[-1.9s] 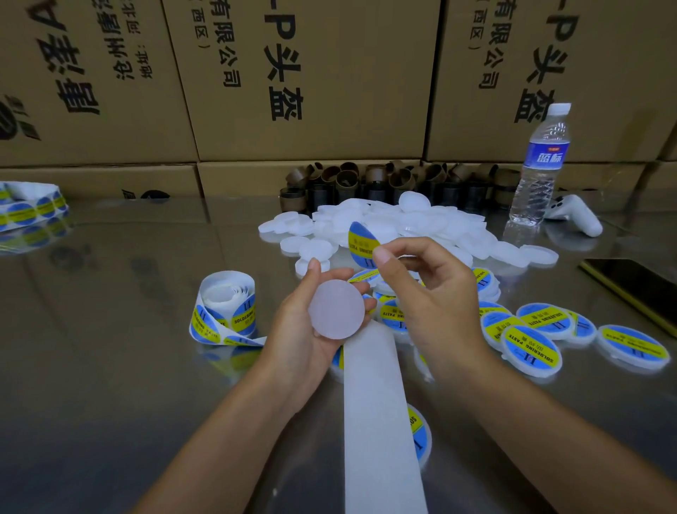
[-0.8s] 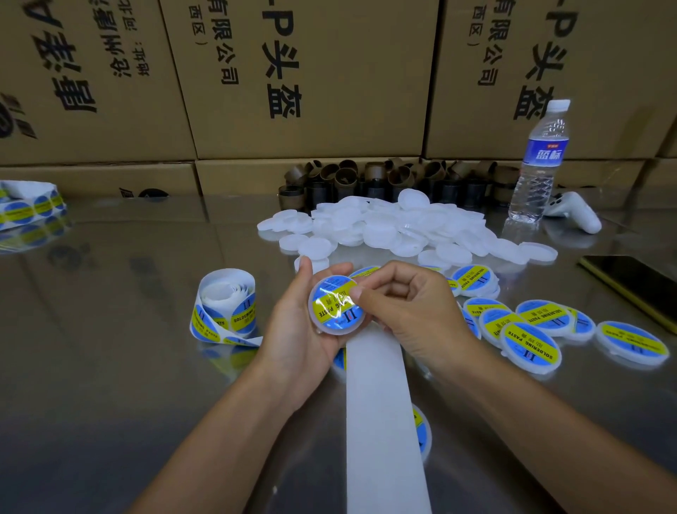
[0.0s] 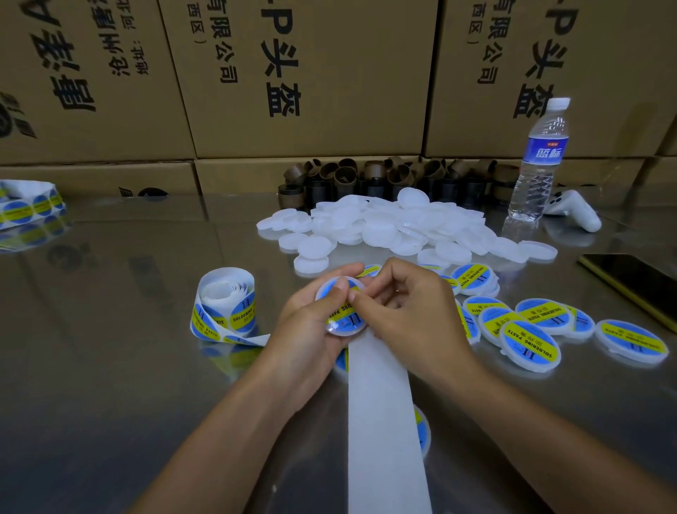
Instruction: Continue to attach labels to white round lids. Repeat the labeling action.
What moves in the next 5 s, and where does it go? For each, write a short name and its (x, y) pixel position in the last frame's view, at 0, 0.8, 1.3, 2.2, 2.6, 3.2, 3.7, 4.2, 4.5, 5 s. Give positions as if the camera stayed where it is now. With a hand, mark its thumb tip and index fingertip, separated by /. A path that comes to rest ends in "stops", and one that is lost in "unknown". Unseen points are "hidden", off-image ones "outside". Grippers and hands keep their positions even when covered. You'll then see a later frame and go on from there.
white round lid: (343, 306) (346, 302) (355, 284) (361, 283) (352, 277) (388, 255) (399, 293) hidden hidden hidden
white round lid: (310, 265) (310, 265) (310, 265) (310, 265) (310, 265) (310, 265) (310, 265) (310, 265) (307, 267) (338, 243)
round blue and yellow sticker: (343, 306) (346, 302) (355, 284) (361, 283) (352, 277) (388, 255) (399, 292) hidden hidden hidden
left hand: (348, 279)/(367, 268) (343, 274)/(367, 264) (355, 278)/(368, 273) (350, 273)/(374, 274) (340, 267)/(363, 266) (339, 270)/(357, 265) (325, 275)/(339, 270) (321, 282)/(336, 277) (322, 281)/(337, 277) (307, 273)/(323, 269)
right hand: (348, 291)/(364, 303) (350, 276)/(350, 289) (366, 266)/(366, 268) (373, 261)/(371, 270) (353, 283)/(357, 255) (410, 246)/(397, 234) (425, 272)/(417, 274) (314, 262)/(307, 254) (318, 267)/(311, 271) (367, 225)/(353, 232)

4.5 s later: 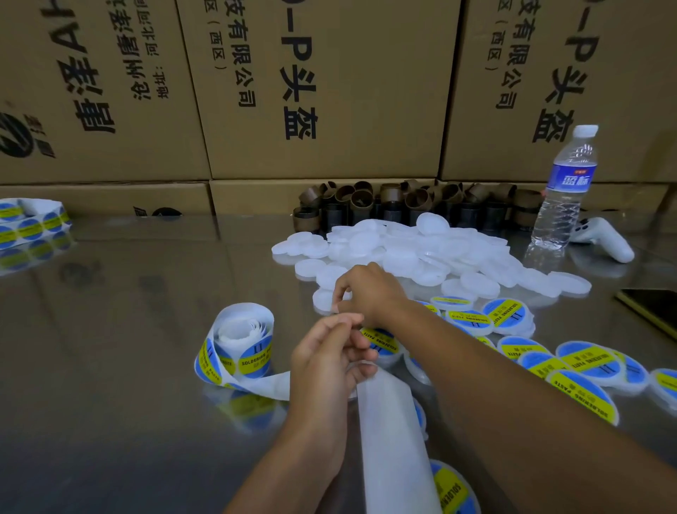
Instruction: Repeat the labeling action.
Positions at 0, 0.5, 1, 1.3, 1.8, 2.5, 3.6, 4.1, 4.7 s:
white round lid: (329, 301) (373, 287) (369, 349) (353, 340) (347, 338) (353, 364) (360, 381) (364, 379) (361, 373)
roll of labels with white backing strip: (385, 397) (385, 397) (385, 397) (386, 396) (390, 391) (380, 384) (394, 386) (414, 388) (403, 394)
round blue and yellow sticker: hidden hidden hidden hidden hidden (371, 330) (391, 347) (417, 344) (403, 273)
left hand: (348, 320)/(366, 319) (333, 312)/(351, 309) (378, 318)/(387, 313) (349, 305)/(360, 296) (342, 302)/(352, 291) (365, 306)/(405, 337) (378, 318)/(393, 325) (376, 325)/(386, 326) (368, 311)/(385, 319)
right hand: (339, 298)/(331, 303) (398, 262)/(385, 271) (386, 319)/(373, 321) (372, 348)/(366, 333) (371, 362)/(375, 339) (369, 339)/(382, 314) (395, 325)/(389, 317) (433, 322)/(429, 329) (395, 333)/(403, 278)

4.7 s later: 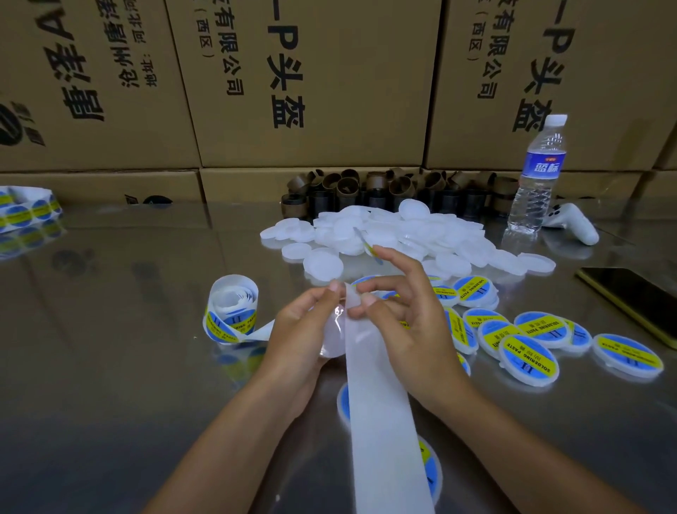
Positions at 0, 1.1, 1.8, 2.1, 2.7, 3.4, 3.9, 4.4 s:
white round lid: (331, 333) (331, 314) (337, 310) (340, 312) (346, 311) (348, 310) (345, 309) (361, 287)
roll of labels with white backing strip: (367, 350) (385, 373) stops
round blue and yellow sticker: (367, 245) (341, 285) (337, 309) (340, 310) (346, 311) (348, 309) (344, 309) (360, 286)
left hand: (341, 283)/(357, 291) (306, 265)/(353, 267) (307, 263)/(351, 268) (311, 263)/(353, 269) (350, 286)/(365, 265) (351, 287)/(364, 260) (344, 283)/(361, 261) (353, 285)/(361, 279)
right hand: (360, 298)/(367, 249) (350, 280)/(348, 285) (339, 299)/(351, 300) (340, 299)/(352, 302) (350, 297)/(359, 302) (351, 290)/(380, 266) (350, 283)/(347, 301) (370, 275)/(369, 274)

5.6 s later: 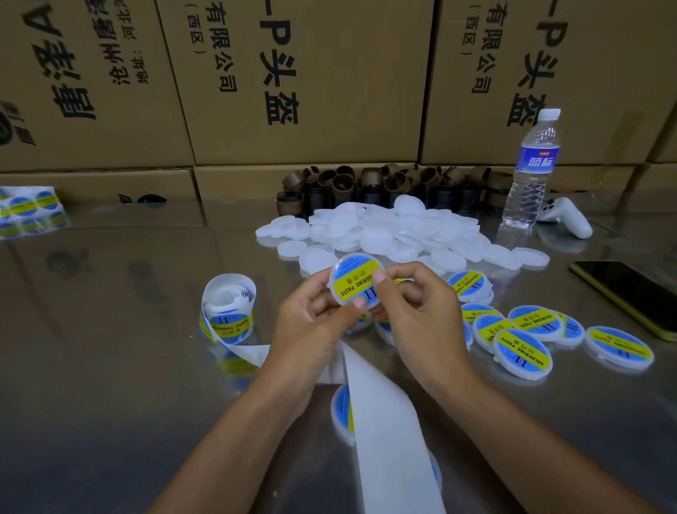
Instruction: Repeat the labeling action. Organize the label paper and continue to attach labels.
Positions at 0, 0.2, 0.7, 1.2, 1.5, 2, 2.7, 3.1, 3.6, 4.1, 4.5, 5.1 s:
white round lid: (358, 281) (395, 269) (451, 288) (422, 277) stops
white round lid: (449, 260) (449, 260) (449, 260) (449, 260) (449, 260) (449, 260) (449, 260) (449, 260) (449, 260) (449, 260) (449, 260) (436, 252)
roll of labels with white backing strip: (362, 371) (362, 371) (342, 360) (331, 361) (344, 356) (341, 328) (374, 338) (362, 330) (362, 332) (362, 333) (362, 334) (351, 341)
round blue and yellow sticker: (358, 281) (395, 269) (455, 287) hidden hidden hidden hidden hidden hidden hidden hidden hidden
round blue and yellow sticker: hidden hidden hidden hidden hidden (368, 383) (373, 336) (363, 293) (362, 298) (360, 302) (360, 305) (343, 308)
left hand: (364, 297)/(359, 266) (336, 280)/(339, 259) (203, 302)/(184, 312) (229, 280)/(188, 260) (308, 267)/(304, 254) (293, 277)/(305, 257) (374, 304)/(368, 315) (368, 306)/(375, 298) unknown
right hand: (375, 269)/(376, 281) (411, 257)/(412, 270) (447, 284)/(445, 274) (435, 280)/(429, 269) (352, 291)/(342, 288) (324, 343)/(327, 323) (366, 268)/(350, 293) (369, 262)/(343, 299) unknown

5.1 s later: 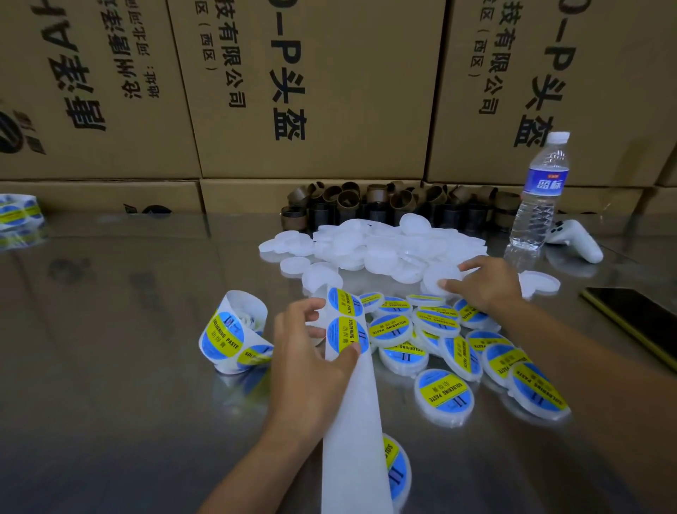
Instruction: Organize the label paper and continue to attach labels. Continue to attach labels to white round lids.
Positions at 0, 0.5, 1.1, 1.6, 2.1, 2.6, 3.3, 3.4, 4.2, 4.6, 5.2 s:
white round lid: (443, 277) (445, 277) (438, 266) (365, 332) (348, 334) (331, 328) (346, 366) (342, 366) (340, 366) (321, 350) (312, 346)
roll of labels with white backing strip: (354, 371) (355, 381) (359, 383) (364, 389) (378, 388) (397, 377) (386, 381) (380, 385) (388, 383) (370, 383) (362, 378)
round blue and yellow sticker: (347, 336) (348, 348) (354, 350) (361, 362) (375, 362) (386, 351) (378, 348) (373, 349) (379, 345) (368, 351) (356, 269)
left hand: (356, 340)/(334, 306) (345, 353)/(372, 336) (346, 332)/(361, 322) (324, 289)/(351, 309) (340, 313)/(360, 315) (324, 310)/(343, 303) (357, 315)/(374, 314) (358, 314)/(374, 314) (360, 309)/(369, 328) (347, 308)/(346, 319) (346, 308)/(340, 312)
right hand: (435, 279)/(456, 271) (442, 271)/(454, 283) (446, 248)/(451, 274) (372, 320)/(373, 323) (390, 318)/(389, 330) (376, 325)/(393, 311) (370, 326)/(381, 311) (366, 328)/(372, 307) (376, 326)/(376, 320) (380, 343)/(373, 343) (379, 331)/(358, 281)

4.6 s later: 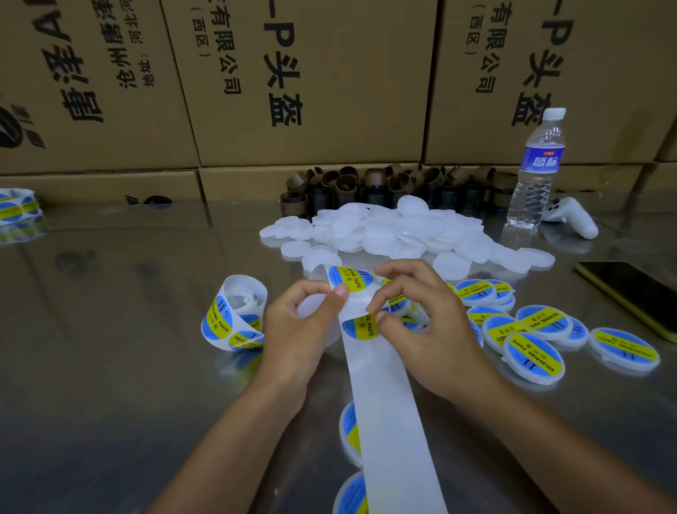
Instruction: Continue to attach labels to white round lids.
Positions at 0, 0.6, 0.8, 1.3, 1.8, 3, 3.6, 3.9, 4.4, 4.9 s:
white round lid: (318, 317) (311, 313) (307, 307) (348, 323) (346, 316) (352, 318) (354, 320) (356, 319) (355, 318) (370, 309)
roll of labels with white backing strip: (366, 348) (357, 340) (358, 340) (357, 372) stops
round blue and yellow sticker: (364, 320) (350, 241) (360, 242) (392, 242) (349, 312) (353, 317) (354, 320) (356, 319) (355, 318) (370, 309)
left hand: (345, 283)/(343, 294) (344, 284)/(338, 287) (326, 273)/(325, 280) (331, 274)/(361, 292) (309, 271)/(373, 282) (348, 286)/(370, 284) (366, 303)/(372, 283) (365, 303)/(375, 284) (351, 287)/(374, 285) (359, 291)/(370, 295)
right hand: (376, 313)/(368, 313) (372, 299)/(352, 254) (369, 299)/(359, 254) (413, 249)/(390, 236) (360, 306)/(360, 303) (358, 304)/(369, 307) (367, 297)/(370, 311) (363, 296)/(379, 311) (362, 287)/(366, 319) (379, 278)/(375, 312)

